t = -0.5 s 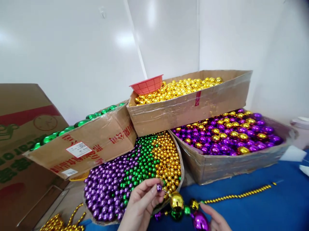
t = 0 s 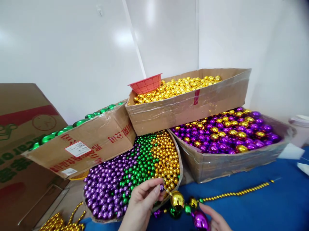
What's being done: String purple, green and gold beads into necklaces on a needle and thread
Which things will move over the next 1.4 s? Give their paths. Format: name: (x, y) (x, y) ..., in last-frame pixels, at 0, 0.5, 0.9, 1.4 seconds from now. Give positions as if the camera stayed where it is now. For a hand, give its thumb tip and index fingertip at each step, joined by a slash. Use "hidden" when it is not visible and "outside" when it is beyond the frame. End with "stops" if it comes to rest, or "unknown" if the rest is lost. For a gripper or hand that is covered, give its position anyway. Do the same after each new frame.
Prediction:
small purple bead: (161, 187) (174, 196) hidden hidden
left hand: (161, 187)/(162, 181) (177, 199)/(177, 191) (206, 222)/(212, 227) (200, 203)/(204, 203)

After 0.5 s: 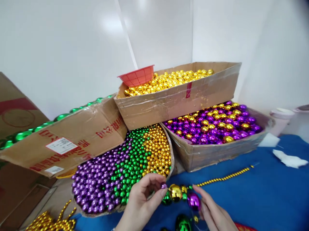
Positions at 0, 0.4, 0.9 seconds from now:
purple, green and gold bead necklace on thread: hidden (201, 216) (189, 229)
left hand: (167, 190)/(167, 183) (194, 208)/(200, 212) (188, 193)/(192, 192)

